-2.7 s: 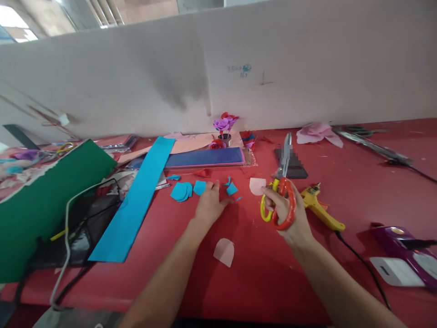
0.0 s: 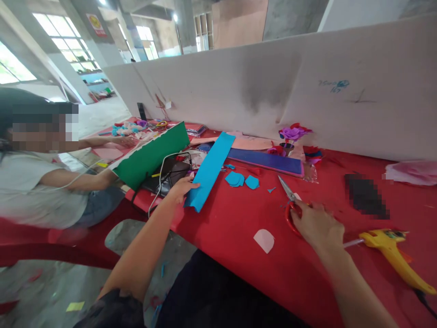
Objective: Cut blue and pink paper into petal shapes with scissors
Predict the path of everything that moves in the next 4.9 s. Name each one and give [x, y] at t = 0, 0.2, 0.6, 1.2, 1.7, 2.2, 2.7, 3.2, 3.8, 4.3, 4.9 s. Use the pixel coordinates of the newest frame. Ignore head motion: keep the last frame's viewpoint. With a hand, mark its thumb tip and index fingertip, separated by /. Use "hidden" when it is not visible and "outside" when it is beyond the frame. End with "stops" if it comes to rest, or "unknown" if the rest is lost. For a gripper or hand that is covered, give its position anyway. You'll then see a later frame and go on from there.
long blue paper strip: [212, 168] [214, 170] [230, 176] [231, 177] [230, 176] [229, 179] [234, 184] [240, 182] [254, 175] [246, 168] [238, 154]
left hand: [202, 184]/[200, 180] [209, 186]/[209, 182] [227, 199]/[223, 189] [227, 204]/[223, 193] [228, 204]/[228, 196] [229, 200]/[226, 186] [237, 198]/[232, 181] [246, 171]/[247, 167] [257, 192]/[254, 184] [233, 184]/[233, 180] [221, 172]/[224, 160]
right hand: [294, 207]/[295, 203] [273, 205]/[270, 201] [245, 220]/[244, 201] [244, 222]/[241, 209] [246, 214]/[244, 214] [243, 219]/[241, 213] [259, 199]/[248, 198] [252, 208]/[252, 195] [263, 201]/[263, 193] [275, 241]/[275, 229] [296, 195]/[298, 194]

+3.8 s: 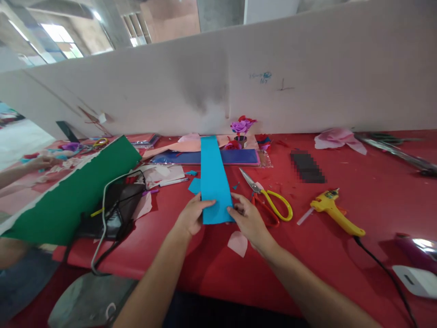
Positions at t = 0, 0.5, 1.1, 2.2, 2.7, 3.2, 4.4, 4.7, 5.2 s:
long blue paper strip: [214, 178] [204, 173] [193, 160] [211, 180] [208, 177] [208, 178] [210, 179] stops
small pink petal template: hidden hidden hidden [242, 182] [212, 217] stops
left hand: [218, 197]/[216, 187] [193, 195]/[192, 191] [178, 185]/[179, 170] [206, 208]/[215, 206] [206, 212]/[212, 210] [208, 215]/[213, 210] [212, 215]/[215, 211] stops
right hand: [226, 205]/[226, 194] [247, 242]/[245, 228] [257, 185]/[259, 182] [246, 182]/[245, 177] [216, 216]/[213, 211] [215, 217]/[212, 212] [231, 207]/[228, 204] [233, 204]/[234, 202] [231, 210]/[232, 201]

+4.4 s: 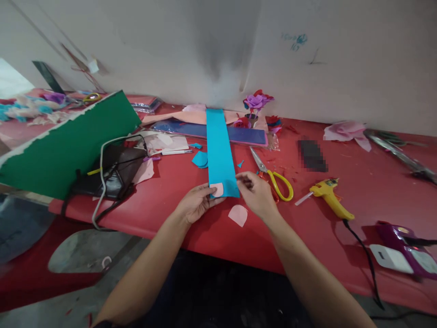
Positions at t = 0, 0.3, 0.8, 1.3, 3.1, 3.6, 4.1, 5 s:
scissors with red and yellow handles: [269, 174] [269, 174] [269, 174] [269, 174] hidden [217, 178] [216, 177] [211, 176]
long blue paper strip: [220, 152] [220, 152] [221, 152] [220, 152] [198, 150] stops
small pink petal template: [216, 190] [216, 190] [218, 191] [218, 191] [169, 178] stops
left hand: [217, 188]/[220, 184] [217, 187]/[219, 184] [219, 188]/[222, 185] [220, 189]/[223, 186] [171, 176]/[164, 170] stops

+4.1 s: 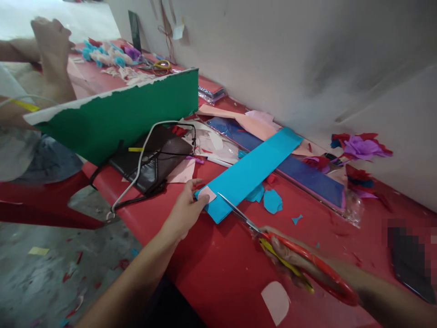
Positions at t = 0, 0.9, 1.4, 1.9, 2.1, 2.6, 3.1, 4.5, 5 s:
scissors with red and yellow handles: [277, 243] [267, 233] [262, 228] [258, 231] [258, 231] [315, 270] outside outside [382, 316]
small pink petal template: [208, 195] [208, 196] [209, 196] [208, 196] [208, 197] [228, 223] [384, 290] [348, 215] [370, 234]
small blue paper piece: hidden hidden hidden hidden hidden [243, 245] [413, 312] [377, 214] [400, 237]
left hand: [211, 193]/[204, 181] [212, 195]/[206, 183] [213, 193]/[206, 182] [213, 193]/[205, 182] [212, 194]/[204, 182] [232, 227]/[227, 202] [410, 309]/[387, 289] [354, 215]/[352, 212] [391, 240]/[370, 229]

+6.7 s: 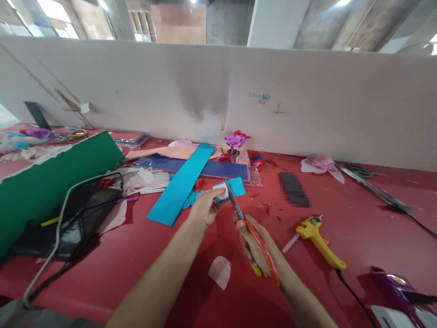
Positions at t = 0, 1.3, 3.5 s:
small pink petal template: [221, 191] [244, 216] [222, 195]
small blue paper piece: [227, 189] [244, 209] [218, 188]
blue paper square offcut: [238, 187] [242, 199] [242, 199]
left hand: [225, 189]/[223, 188] [249, 219]/[247, 220] [230, 193]/[226, 193]

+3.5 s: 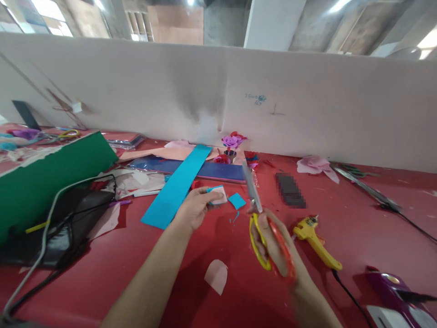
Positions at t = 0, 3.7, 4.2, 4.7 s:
small pink petal template: [218, 196] [214, 187] [212, 186] [220, 191]
small blue paper piece: [214, 190] [216, 180] [214, 178] [223, 184]
left hand: [226, 194]/[222, 194] [219, 189]/[215, 189] [217, 187]/[213, 185] [226, 192]/[222, 191]

